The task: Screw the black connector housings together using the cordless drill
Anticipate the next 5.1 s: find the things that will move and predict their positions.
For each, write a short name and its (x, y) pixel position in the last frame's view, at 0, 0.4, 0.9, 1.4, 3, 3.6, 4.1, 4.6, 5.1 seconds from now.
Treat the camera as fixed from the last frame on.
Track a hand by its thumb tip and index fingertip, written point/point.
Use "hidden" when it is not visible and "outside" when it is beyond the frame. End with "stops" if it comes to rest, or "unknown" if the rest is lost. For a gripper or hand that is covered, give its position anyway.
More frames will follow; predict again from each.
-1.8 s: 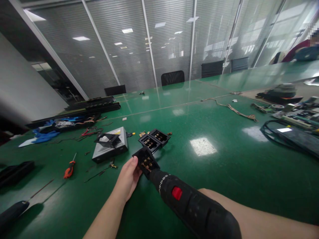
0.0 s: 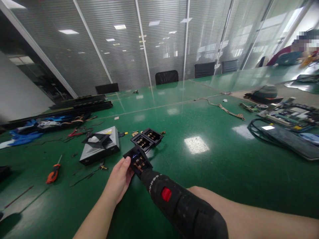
black cordless drill with red switch: (185, 210) (185, 209) (182, 207) (182, 205) (185, 208) (187, 206) (190, 203) (188, 196) (183, 203)
right hand: (177, 231)/(169, 217) (179, 236)/(171, 222) (176, 235)/(168, 221) outside/(171, 225) (178, 234)/(170, 219) unknown

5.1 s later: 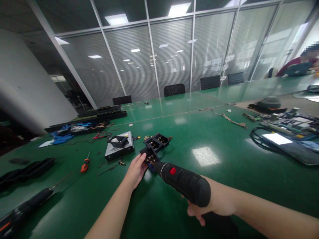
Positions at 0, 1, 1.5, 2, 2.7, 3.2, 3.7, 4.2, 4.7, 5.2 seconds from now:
black cordless drill with red switch: (185, 184) (180, 185) (176, 184) (176, 190) (186, 200) (187, 194) (185, 195) (188, 192) stops
left hand: (148, 153)/(150, 152) (147, 156)/(148, 154) (146, 156)/(146, 155) (146, 156)/(144, 156) (152, 161)/(152, 157) (153, 159)/(153, 155) stops
right hand: (188, 224)/(186, 208) (186, 224)/(188, 211) (182, 223)/(182, 208) (187, 233)/(190, 219) outside/(208, 232) (197, 236)/(206, 229) outside/(203, 227) (197, 238)/(203, 223) (198, 237)/(198, 218) (198, 238)/(198, 217)

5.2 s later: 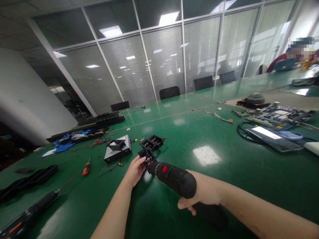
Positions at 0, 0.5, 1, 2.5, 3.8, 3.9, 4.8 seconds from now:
right hand: (179, 216)/(182, 201) (178, 215)/(180, 201) (179, 215)/(180, 201) (178, 217)/(186, 207) stops

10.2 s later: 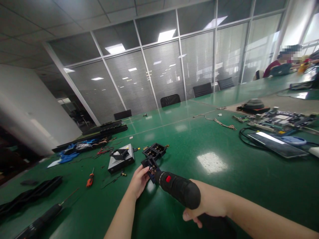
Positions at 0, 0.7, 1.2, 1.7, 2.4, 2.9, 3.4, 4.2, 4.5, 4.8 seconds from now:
right hand: (184, 228)/(188, 215) (184, 228)/(187, 214) (184, 228)/(187, 215) (184, 229)/(184, 215) (186, 227)/(187, 209) (187, 229)/(186, 211) (186, 227)/(185, 210) (186, 228)/(184, 210) (185, 231)/(189, 216) (185, 230)/(187, 214)

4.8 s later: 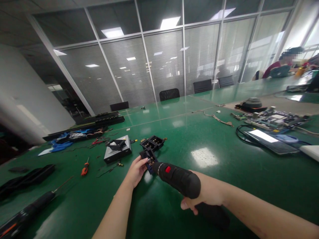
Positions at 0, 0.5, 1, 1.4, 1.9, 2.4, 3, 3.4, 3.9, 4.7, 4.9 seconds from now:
left hand: (150, 159)/(150, 155) (149, 159)/(149, 155) (148, 157)/(149, 155) (145, 153)/(148, 155) (146, 155)/(148, 155) (147, 155)/(148, 155) stops
right hand: (182, 217)/(184, 202) (182, 216)/(176, 201) (181, 216)/(183, 203) (182, 216)/(189, 205) (180, 217)/(185, 204) (180, 216)/(186, 204) (181, 216)/(186, 203) (181, 216)/(187, 204) (181, 216)/(188, 205) (181, 216)/(186, 205) (181, 216)/(184, 204)

